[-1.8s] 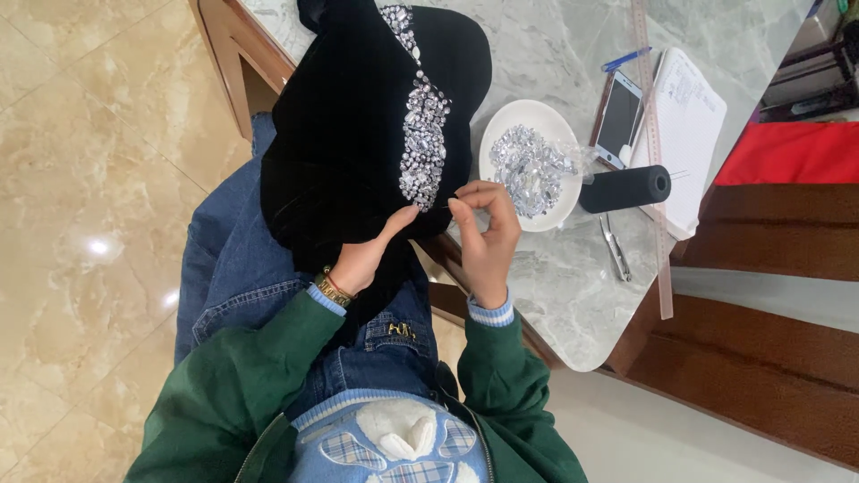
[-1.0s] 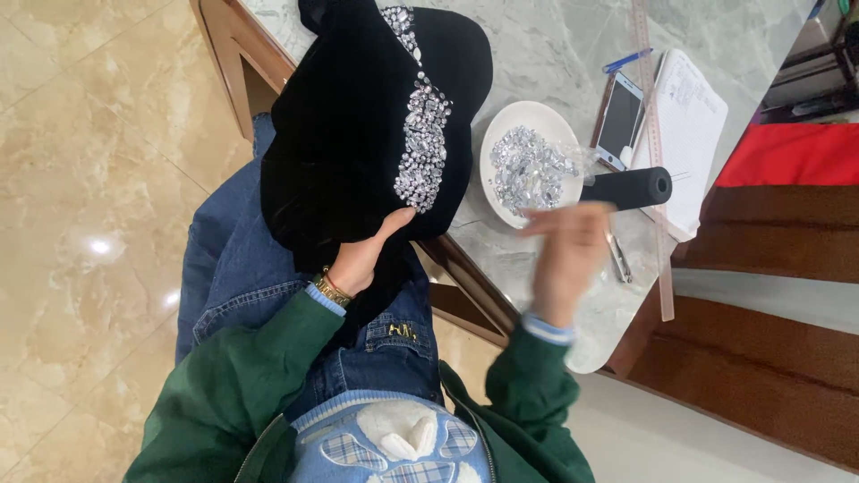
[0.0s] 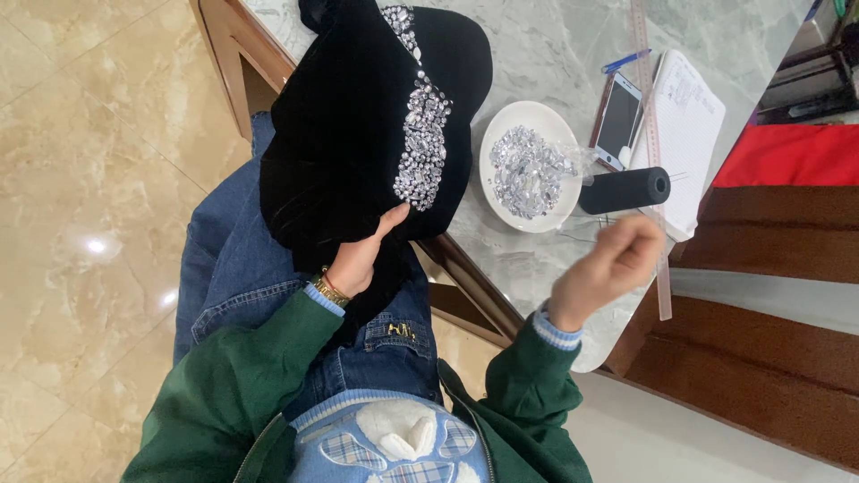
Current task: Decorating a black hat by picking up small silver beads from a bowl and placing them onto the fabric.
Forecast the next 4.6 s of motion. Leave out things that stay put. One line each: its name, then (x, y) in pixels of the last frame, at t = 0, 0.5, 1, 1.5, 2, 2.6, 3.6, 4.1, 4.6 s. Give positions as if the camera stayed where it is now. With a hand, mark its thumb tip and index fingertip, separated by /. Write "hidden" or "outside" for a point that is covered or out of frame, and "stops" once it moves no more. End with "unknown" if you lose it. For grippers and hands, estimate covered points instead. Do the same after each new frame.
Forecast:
sewing needle with thread: (438, 209) (451, 213) (465, 217) (512, 212) (420, 220) (417, 231) (443, 218) (435, 224) (436, 222)
left hand: (415, 199)/(401, 199) (412, 202)/(400, 204) (413, 201)/(402, 197) (412, 201)/(399, 198) (425, 218)/(401, 208) stops
right hand: (631, 220)/(619, 221) (439, 218)/(453, 195) (466, 217)/(468, 218) (516, 214)/(514, 214) (423, 222)/(425, 221) (428, 238)/(421, 231) (451, 226)/(446, 217) (444, 230)/(437, 223) (441, 229)/(438, 223)

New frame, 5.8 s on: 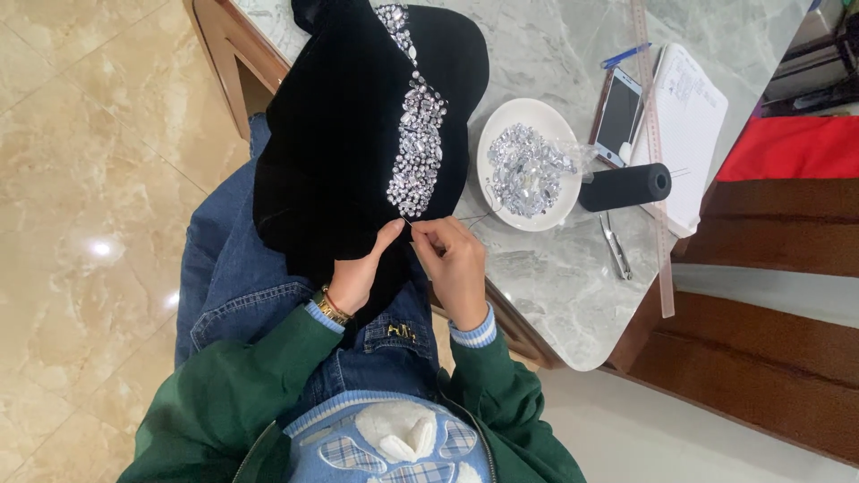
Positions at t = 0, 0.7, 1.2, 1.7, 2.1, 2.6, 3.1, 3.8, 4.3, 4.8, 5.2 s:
sewing needle with thread: (408, 224) (407, 220) (404, 220) (401, 221) (402, 221) (404, 200) (430, 174) hidden hidden hidden hidden
left hand: (415, 220)/(388, 218) (406, 207)/(387, 209) (403, 210)/(394, 208) (398, 212)/(394, 211) (400, 212)/(394, 213) (410, 208)/(396, 202) (410, 212)/(391, 207) stops
right hand: (415, 235)/(412, 231) (412, 229)/(411, 227) (407, 229)/(404, 225) (405, 227)/(404, 227) (408, 229)/(405, 228) (409, 201)/(406, 201) (431, 172)/(430, 176) (409, 199)/(400, 175) (518, 149)/(512, 145) (410, 204)/(404, 187) (490, 154)/(487, 152)

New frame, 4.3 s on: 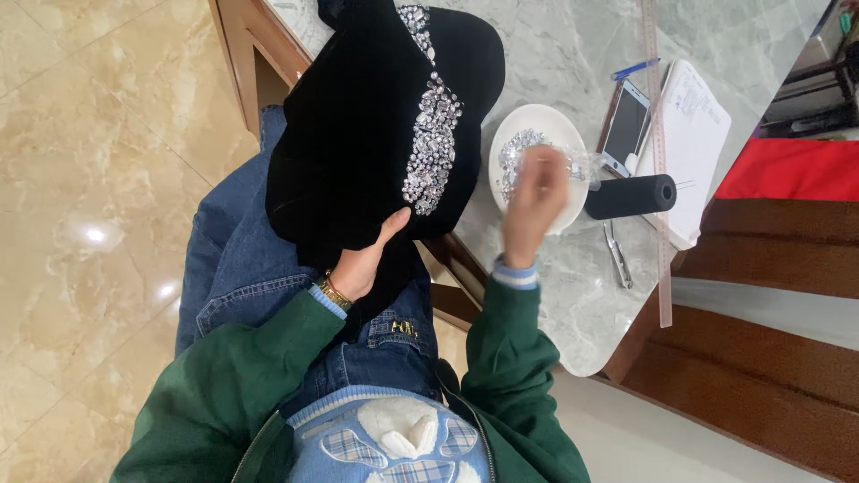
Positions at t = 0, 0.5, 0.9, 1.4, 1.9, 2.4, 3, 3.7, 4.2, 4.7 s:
sewing needle with thread: hidden hidden hidden (635, 156) hidden hidden (436, 174) (503, 218) hidden hidden
right hand: (531, 153)/(524, 149) (423, 202)/(417, 185) (504, 156)/(500, 155) (637, 162)/(630, 164) (422, 206)/(417, 193) (426, 198)/(421, 182) (440, 172)/(439, 174) (524, 218)/(524, 219) (594, 283)/(600, 287) (554, 197)/(553, 187)

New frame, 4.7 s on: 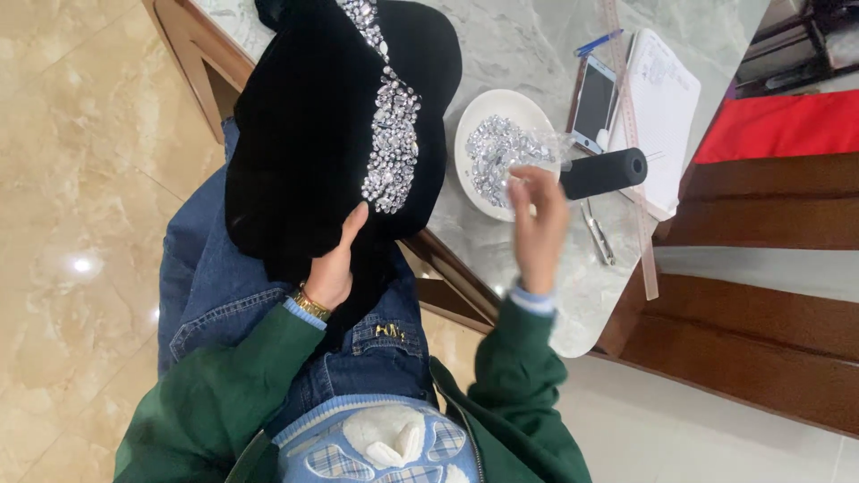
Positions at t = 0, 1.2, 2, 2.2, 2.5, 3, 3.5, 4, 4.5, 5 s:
right hand: (522, 185)/(520, 174) (466, 185)/(466, 182) (373, 217)/(375, 213) (376, 223)/(373, 212) (400, 225)/(395, 212) (392, 223)/(387, 220) (389, 220)/(386, 218) stops

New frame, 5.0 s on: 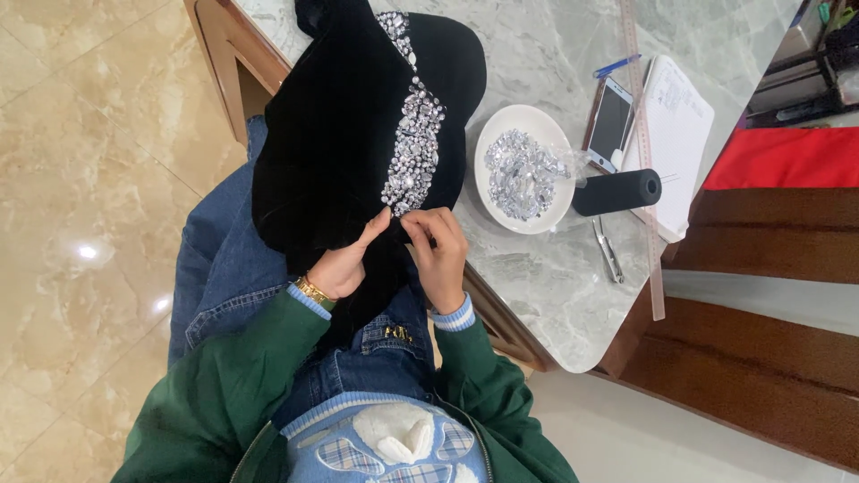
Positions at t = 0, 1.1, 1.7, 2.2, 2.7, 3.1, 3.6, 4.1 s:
right hand: (405, 218)/(403, 219) (407, 218)/(404, 216) (401, 219)/(400, 215) (401, 218)/(400, 214) (404, 211)/(403, 204) (396, 211)/(393, 203) (393, 206)/(395, 210) (591, 218)/(570, 218)

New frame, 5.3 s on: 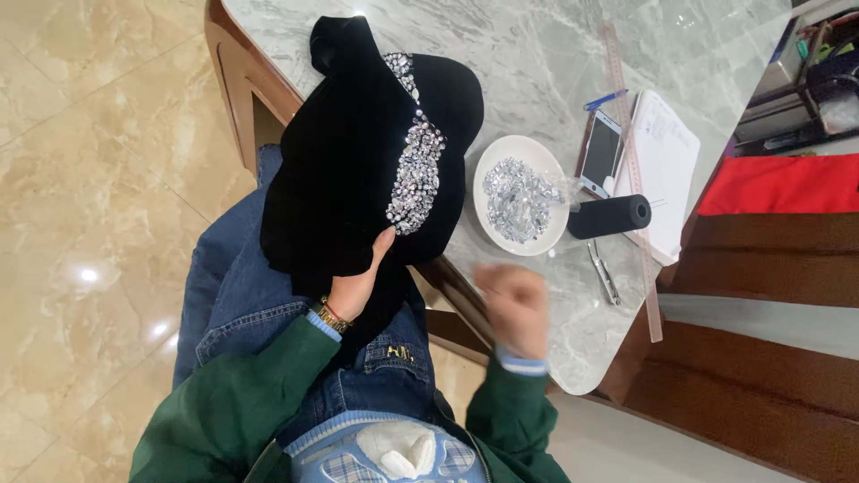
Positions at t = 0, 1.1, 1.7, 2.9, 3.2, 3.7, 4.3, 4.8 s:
sewing needle with thread: hidden (404, 241) (404, 260) (406, 264) (402, 267) (409, 270) (442, 195) (424, 224)
left hand: (404, 220)/(385, 224) (400, 228)/(385, 225) (403, 238)/(386, 231) (406, 240)/(382, 236) (402, 240)/(387, 232) (397, 237)/(387, 228) stops
right hand: (488, 295)/(492, 291) (404, 243)/(406, 245) (400, 263)/(403, 262) (409, 267)/(412, 264) (404, 271)/(406, 268) (414, 276)/(415, 273) (443, 201)/(444, 200) (431, 228)/(424, 229)

